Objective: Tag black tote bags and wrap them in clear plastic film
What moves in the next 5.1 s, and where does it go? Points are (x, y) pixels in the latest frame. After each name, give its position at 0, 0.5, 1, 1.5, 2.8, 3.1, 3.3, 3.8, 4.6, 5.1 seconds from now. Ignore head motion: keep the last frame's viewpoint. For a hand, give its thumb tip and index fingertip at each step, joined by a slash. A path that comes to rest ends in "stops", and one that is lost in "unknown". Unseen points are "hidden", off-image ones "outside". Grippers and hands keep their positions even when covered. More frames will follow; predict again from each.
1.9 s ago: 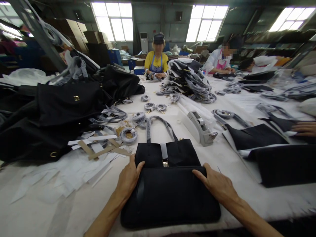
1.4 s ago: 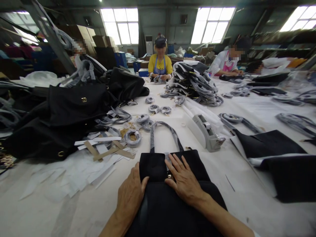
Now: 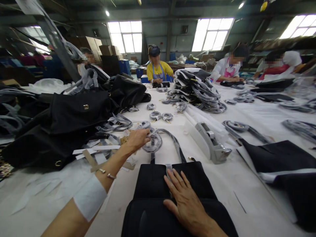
black tote bag: (176, 207) (172, 194) (175, 194) (170, 177) stops
coiled plastic-wrapped strap: (153, 142) (163, 138) (169, 142) (169, 141) (170, 140) (167, 142) (166, 141) (167, 140) (164, 143) (163, 144)
white and brown paper strip: hidden hidden hidden hidden (111, 140) (169, 121) (179, 128) (168, 138) (168, 145) (167, 145)
left hand: (148, 139)/(148, 135) (161, 130)/(162, 130) (165, 136)/(166, 136) (166, 137)/(166, 137) (165, 137)/(165, 138) (167, 137)/(164, 135) (163, 136)/(163, 135) (164, 134)/(164, 133) (162, 131)/(161, 138) (162, 132)/(162, 137)
right hand: (167, 201)/(163, 178) (167, 201)/(164, 177) (176, 198)/(169, 183) (127, 173)/(127, 175) (108, 150)/(112, 149) (161, 126)/(163, 125) (172, 130)/(174, 130) (169, 135)/(166, 136) (166, 136)/(163, 135) (166, 138)/(162, 137)

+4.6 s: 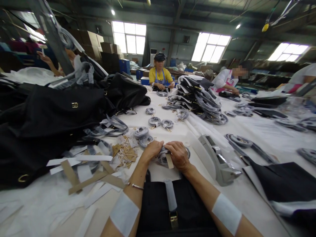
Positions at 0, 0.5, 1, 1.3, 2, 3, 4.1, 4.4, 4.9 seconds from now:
coiled plastic-wrapped strap: (164, 157) (164, 157) (165, 156) (168, 155) (172, 156) (164, 158) (169, 154) stops
white and brown paper strip: (169, 159) (168, 159) (165, 142) (168, 143) (168, 148) (168, 152) (168, 147) stops
left hand: (163, 142)/(162, 150) (163, 142)/(163, 148) (163, 140)/(164, 142) (167, 140)/(167, 146) (168, 153)/(169, 148) (168, 154)/(168, 151) (169, 150)/(167, 148) stops
right hand: (168, 149)/(164, 147) (168, 151)/(164, 150) (168, 150)/(166, 150) (169, 147)/(171, 146) (170, 151)/(171, 150) (173, 166)/(167, 152) (233, 161)/(232, 165) (242, 180)/(243, 184) (207, 167)/(203, 162)

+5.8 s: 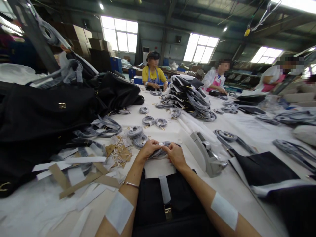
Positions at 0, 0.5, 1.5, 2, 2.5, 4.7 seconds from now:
coiled plastic-wrapped strap: (159, 152) (157, 153) (161, 146) stops
left hand: (163, 146)/(160, 145) (160, 147)/(158, 141) (160, 141)/(161, 141) (161, 140)/(162, 134) (142, 227)/(144, 210) outside
right hand: (163, 146)/(168, 150) (162, 146)/(158, 144) unknown

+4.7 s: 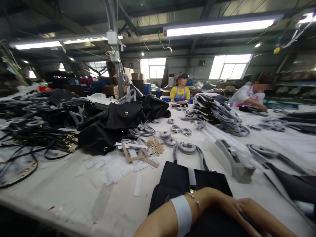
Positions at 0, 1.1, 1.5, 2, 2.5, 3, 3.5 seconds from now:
black tote bag: (195, 201) (194, 219) (194, 219) (190, 221) (185, 232) (174, 215) (175, 204)
left hand: outside/(245, 229) (226, 215)/(217, 198) (178, 197)/(177, 182) (166, 172)/(168, 169) (187, 171)/(191, 164) (194, 194)/(198, 185) (201, 208)/(210, 194)
right hand: (232, 201)/(228, 200) (219, 202)/(214, 184) (208, 208)/(205, 191) (207, 209)/(203, 190) (208, 207)/(204, 187) (203, 194)/(202, 180) (248, 163)/(242, 160)

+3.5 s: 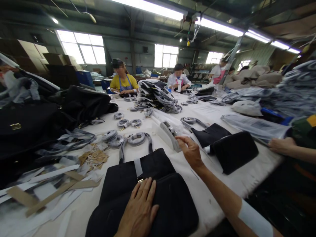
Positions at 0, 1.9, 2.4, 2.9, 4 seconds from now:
black tote bag: (143, 194) (148, 203) (150, 197) (150, 197) (144, 208)
coiled plastic-wrapped strap: (136, 139) (136, 139) (136, 139) (136, 139) (125, 151)
translucent white wrapping sheet: hidden (170, 108) (207, 141) (199, 150) (199, 150)
left hand: (152, 201)/(157, 183) (159, 203)/(155, 179) (158, 195)/(153, 179) (156, 188)/(152, 183) unknown
right hand: (178, 140)/(175, 138) (182, 119)/(188, 117) (200, 164)/(203, 163) (195, 190)/(194, 186) outside

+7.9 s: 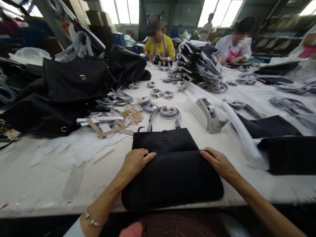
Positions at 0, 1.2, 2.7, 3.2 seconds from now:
black tote bag: (170, 168) (172, 165) (176, 173) (172, 171)
left hand: (153, 153)/(145, 163) (147, 137)/(146, 143) (137, 180)/(143, 178) unknown
right hand: (200, 150)/(201, 156) (195, 148)/(197, 140) (157, 176)/(156, 176) (176, 179)/(164, 181)

